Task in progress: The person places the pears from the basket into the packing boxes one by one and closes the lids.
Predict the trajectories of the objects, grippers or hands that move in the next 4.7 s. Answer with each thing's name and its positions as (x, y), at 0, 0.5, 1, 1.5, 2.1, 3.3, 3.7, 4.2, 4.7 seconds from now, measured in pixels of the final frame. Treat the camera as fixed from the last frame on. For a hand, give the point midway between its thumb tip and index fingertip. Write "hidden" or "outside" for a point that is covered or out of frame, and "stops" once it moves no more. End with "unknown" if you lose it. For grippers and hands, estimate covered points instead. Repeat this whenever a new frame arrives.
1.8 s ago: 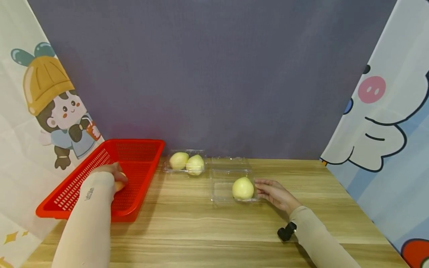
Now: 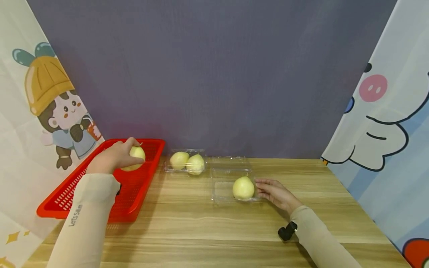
yellow pear: (133, 158) (152, 158) (168, 161) (182, 168) (199, 174) (226, 178) (227, 180) (226, 183) (225, 184)
left hand: (140, 156) (158, 157) (175, 161) (188, 169) (206, 176) (234, 178) (236, 180) (235, 184) (234, 185)

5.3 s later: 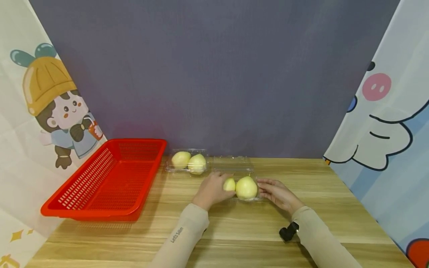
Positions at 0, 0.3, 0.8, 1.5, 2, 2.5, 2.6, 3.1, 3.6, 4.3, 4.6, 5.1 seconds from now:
left hand: (236, 185) (235, 184) (224, 177) (214, 178) (215, 181) stops
right hand: (260, 185) (260, 185) (260, 185) (260, 185) (259, 185) (263, 181) (262, 179) (259, 172) (256, 169) (255, 169) (255, 167) (257, 165)

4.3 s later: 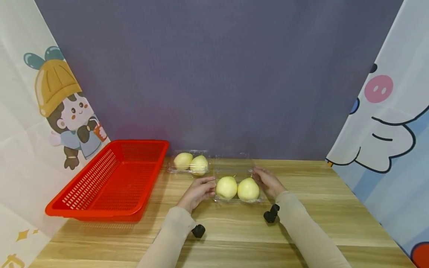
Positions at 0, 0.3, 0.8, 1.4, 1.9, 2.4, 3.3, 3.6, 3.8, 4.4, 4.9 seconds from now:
left hand: (217, 182) (217, 182) (217, 183) (217, 182) (217, 182) (217, 183) (216, 182) (216, 182) (216, 183) (216, 184) (216, 191)

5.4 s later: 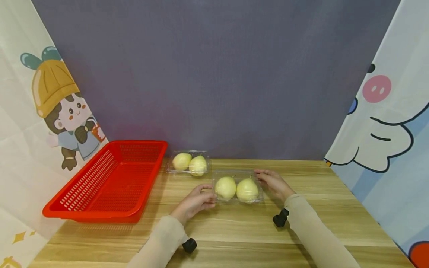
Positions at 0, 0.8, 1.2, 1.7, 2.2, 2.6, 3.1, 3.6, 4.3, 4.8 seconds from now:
right hand: (258, 174) (263, 179) (265, 188) (264, 200) stops

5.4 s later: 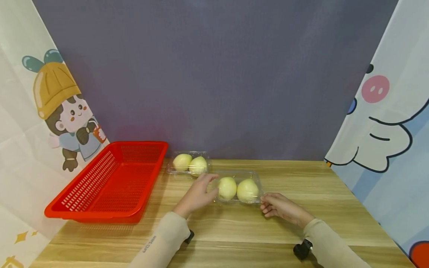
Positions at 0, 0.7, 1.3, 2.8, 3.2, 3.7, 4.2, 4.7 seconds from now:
yellow pear: (227, 188) (227, 188) (227, 188) (226, 187) (226, 184) (226, 181) (226, 175) (226, 170)
clear plastic clamshell box: (237, 188) (237, 187) (237, 187) (237, 187) (236, 183) (236, 180) (235, 174) (234, 170)
yellow pear: (248, 191) (248, 191) (248, 191) (247, 190) (247, 186) (246, 184) (245, 177) (244, 173)
left hand: (221, 184) (230, 188) (230, 189) (228, 188) (227, 185) (227, 183) (226, 177) (226, 172)
right hand: (264, 203) (263, 203) (265, 188) (252, 193) (252, 189) (252, 186) (250, 179) (249, 174)

